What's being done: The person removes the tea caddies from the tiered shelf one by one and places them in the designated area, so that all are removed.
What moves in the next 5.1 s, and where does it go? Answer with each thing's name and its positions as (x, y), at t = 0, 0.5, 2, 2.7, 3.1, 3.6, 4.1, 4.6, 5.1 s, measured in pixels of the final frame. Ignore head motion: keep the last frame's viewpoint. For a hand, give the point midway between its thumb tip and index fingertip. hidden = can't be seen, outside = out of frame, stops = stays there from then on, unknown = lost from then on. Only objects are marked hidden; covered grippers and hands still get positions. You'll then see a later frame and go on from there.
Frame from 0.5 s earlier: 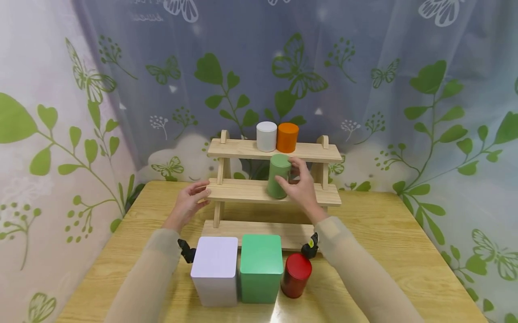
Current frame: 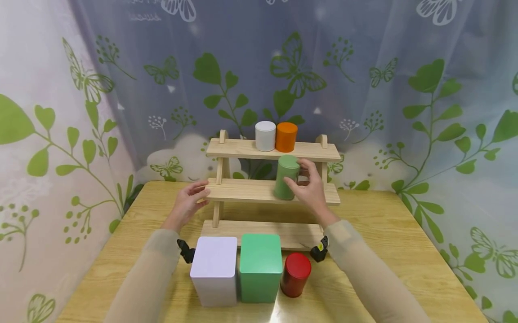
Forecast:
light green cylindrical tea caddy: (287, 178) (295, 182) (319, 208) (330, 233) (333, 245) (336, 259) (332, 271) (327, 275) (327, 277)
right hand: (290, 170) (299, 175) (326, 205) (337, 227) (340, 238) (343, 253) (339, 263) (334, 268) (332, 271)

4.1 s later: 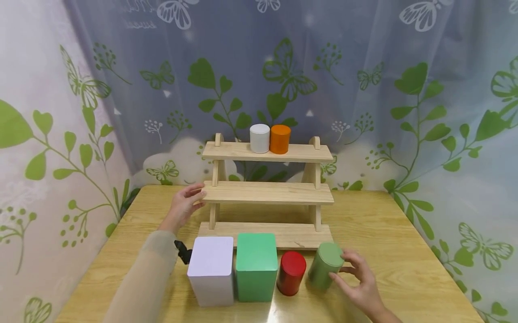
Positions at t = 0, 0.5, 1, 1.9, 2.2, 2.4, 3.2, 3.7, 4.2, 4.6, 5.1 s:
right hand: (332, 260) (328, 265) (327, 268) (331, 254) (333, 247) (334, 242) (334, 225) (329, 212) (319, 199) (313, 189) (307, 176)

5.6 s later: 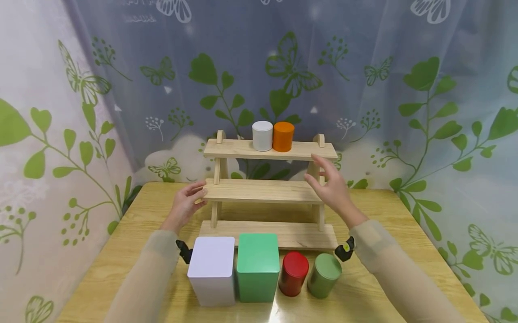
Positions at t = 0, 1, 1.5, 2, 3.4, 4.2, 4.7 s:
orange cylindrical tea caddy: (283, 136) (283, 136) (283, 136) (283, 137) (288, 138) (290, 144) (289, 151)
right hand: (307, 165) (293, 143) (289, 133) (283, 134) (286, 133) (290, 139) (290, 147)

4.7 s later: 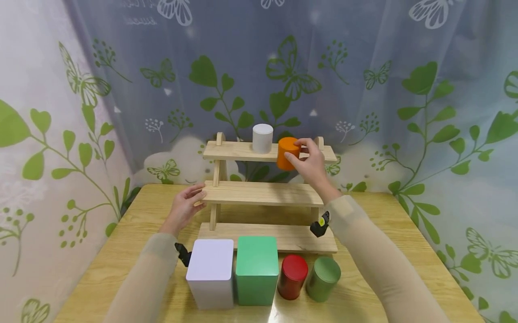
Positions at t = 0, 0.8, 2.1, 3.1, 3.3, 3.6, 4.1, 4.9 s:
orange cylindrical tea caddy: (289, 153) (294, 164) (310, 188) (338, 213) (344, 218) (352, 228) (362, 248) (356, 275)
right hand: (289, 150) (296, 162) (314, 187) (341, 213) (348, 219) (355, 228) (363, 246) (357, 270)

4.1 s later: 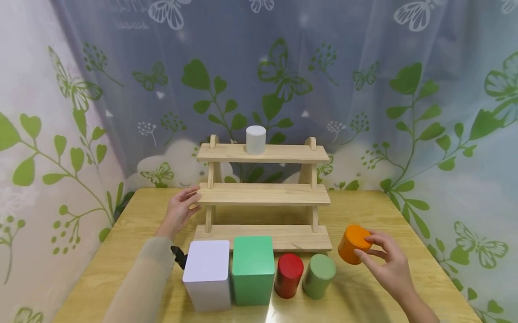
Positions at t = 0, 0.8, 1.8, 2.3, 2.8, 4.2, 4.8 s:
orange cylindrical tea caddy: (355, 244) (350, 271) (344, 276) (339, 274) stops
right hand: (356, 243) (350, 266) (350, 270) (351, 260) (350, 249) (323, 222) (312, 210)

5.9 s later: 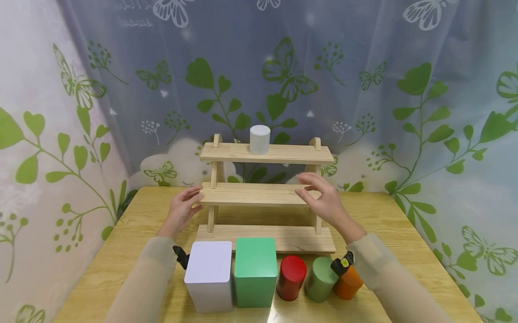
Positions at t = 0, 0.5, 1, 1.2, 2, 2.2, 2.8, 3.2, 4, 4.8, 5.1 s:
right hand: (296, 184) (287, 173) (278, 158) (274, 154) (267, 139) (265, 137) (261, 132) (259, 136) (260, 136) (262, 138) (263, 140)

